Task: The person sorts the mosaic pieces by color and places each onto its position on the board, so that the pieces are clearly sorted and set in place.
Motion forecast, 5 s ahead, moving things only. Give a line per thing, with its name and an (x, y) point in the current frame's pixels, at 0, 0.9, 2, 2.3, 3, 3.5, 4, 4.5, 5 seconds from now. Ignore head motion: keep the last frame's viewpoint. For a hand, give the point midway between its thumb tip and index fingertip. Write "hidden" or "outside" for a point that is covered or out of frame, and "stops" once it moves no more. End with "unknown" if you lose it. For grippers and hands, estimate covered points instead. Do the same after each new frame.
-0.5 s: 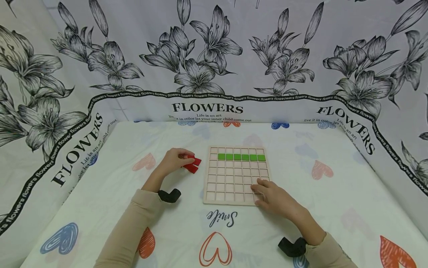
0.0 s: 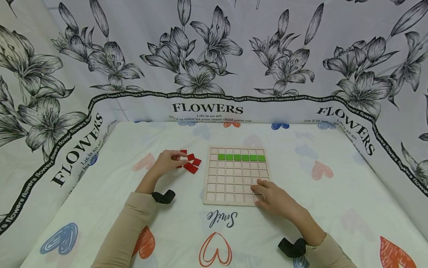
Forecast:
red square mosaic tile: (180, 166) (180, 166) (178, 163) (178, 163) (183, 161) (190, 160) (200, 160) (208, 161) (214, 161)
left hand: (182, 159) (174, 163) (172, 165) (171, 165) (175, 164) (182, 163) (193, 162) (201, 164) (208, 163)

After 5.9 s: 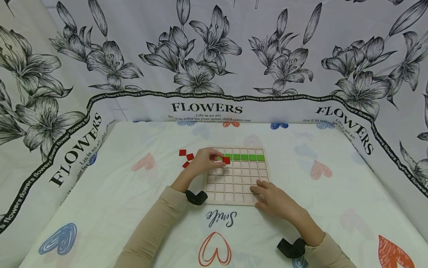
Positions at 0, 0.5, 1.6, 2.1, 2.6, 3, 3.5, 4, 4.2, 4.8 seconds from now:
red square mosaic tile: (226, 160) (233, 161) (245, 162) (249, 163) (253, 162) (255, 161) (258, 162) (261, 163) stops
left hand: (221, 163) (227, 164) (239, 164) (244, 165) (248, 164) (251, 163) (254, 163) (256, 165) stops

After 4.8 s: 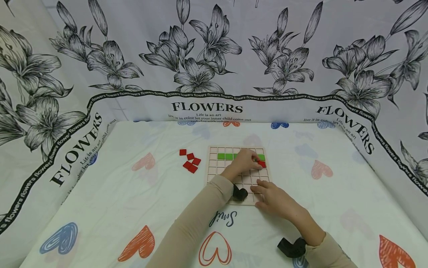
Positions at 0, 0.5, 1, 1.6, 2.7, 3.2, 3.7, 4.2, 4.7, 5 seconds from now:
left hand: (258, 166) (258, 166) (257, 165) (250, 162) (230, 158) (220, 156) (209, 153) (199, 153) (192, 151) (188, 150)

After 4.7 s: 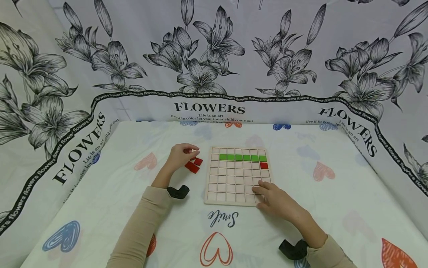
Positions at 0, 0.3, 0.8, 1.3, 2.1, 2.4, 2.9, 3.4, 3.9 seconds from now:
left hand: (194, 151) (190, 150) (183, 149) (180, 150) (178, 153) (178, 153) (178, 153) (179, 152) (183, 152)

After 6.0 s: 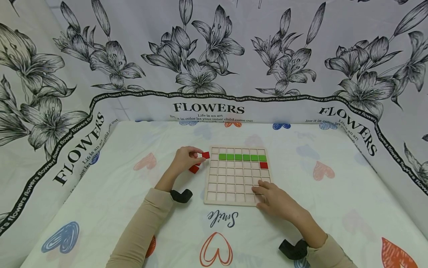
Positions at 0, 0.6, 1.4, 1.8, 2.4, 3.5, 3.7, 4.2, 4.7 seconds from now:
red square mosaic tile: (206, 155) (209, 156) (217, 158) (220, 159) (226, 159) (237, 161) (239, 162) (242, 163) (246, 163)
left hand: (199, 157) (203, 158) (210, 160) (214, 161) (219, 161) (231, 163) (233, 164) (237, 165) (241, 165)

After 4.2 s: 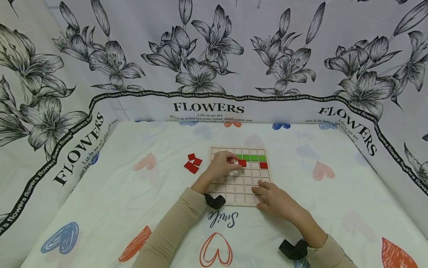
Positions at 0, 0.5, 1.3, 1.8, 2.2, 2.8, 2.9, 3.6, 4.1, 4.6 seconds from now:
red square mosaic tile: (242, 163) (246, 163) (251, 165) (254, 165) stops
left hand: (237, 165) (240, 165) (246, 166) (249, 166) stops

